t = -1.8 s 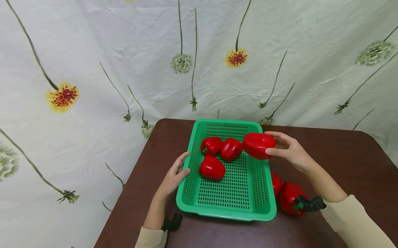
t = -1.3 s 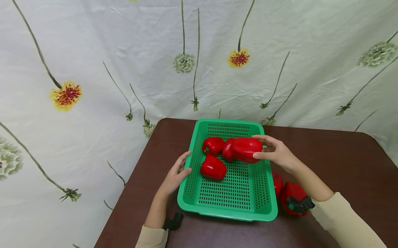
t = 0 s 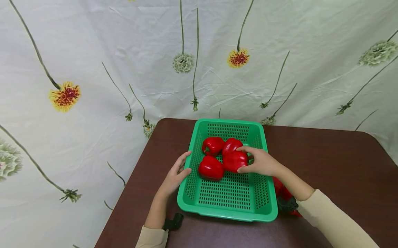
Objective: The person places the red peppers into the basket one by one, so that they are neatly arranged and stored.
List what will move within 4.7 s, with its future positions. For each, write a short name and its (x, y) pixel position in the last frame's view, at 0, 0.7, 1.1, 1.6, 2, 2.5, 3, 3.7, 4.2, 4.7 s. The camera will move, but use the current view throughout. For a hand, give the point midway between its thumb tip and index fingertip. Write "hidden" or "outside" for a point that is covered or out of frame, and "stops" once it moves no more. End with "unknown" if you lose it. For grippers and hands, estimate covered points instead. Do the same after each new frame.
right hand: (229, 160) (228, 163) (227, 164) (229, 162) (229, 159) (242, 152) (260, 157) (279, 173) (285, 181) (283, 186)

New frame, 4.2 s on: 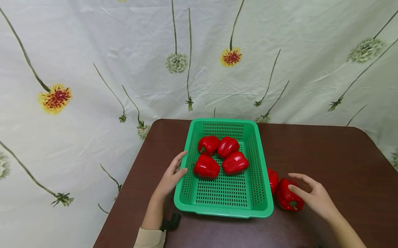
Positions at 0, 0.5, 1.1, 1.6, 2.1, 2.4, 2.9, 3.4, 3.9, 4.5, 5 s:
red bell pepper: (290, 195) (290, 194) (290, 194) (292, 194) (297, 182) (287, 179) (261, 180) (237, 177) (222, 180) (213, 185) (211, 188)
right hand: (280, 178) (278, 183) (277, 187) (281, 187) (286, 174) (278, 173) (252, 176) (228, 173) (212, 176) (199, 182) (198, 186)

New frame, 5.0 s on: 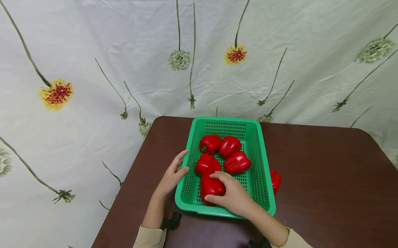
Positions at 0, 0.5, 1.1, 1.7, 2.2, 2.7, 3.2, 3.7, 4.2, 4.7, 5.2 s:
right hand: (199, 185) (199, 187) (198, 189) (199, 188) (206, 181) (225, 174) (258, 164) (273, 164) (268, 167) (262, 174) (262, 176)

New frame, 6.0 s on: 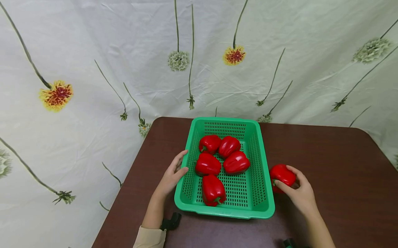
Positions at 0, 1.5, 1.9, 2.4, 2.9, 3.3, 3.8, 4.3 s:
red bell pepper: (282, 178) (243, 180) (236, 181) (234, 185) (232, 187) (231, 188) (231, 192) (235, 191)
right hand: (274, 172) (234, 176) (225, 178) (223, 183) (221, 185) stops

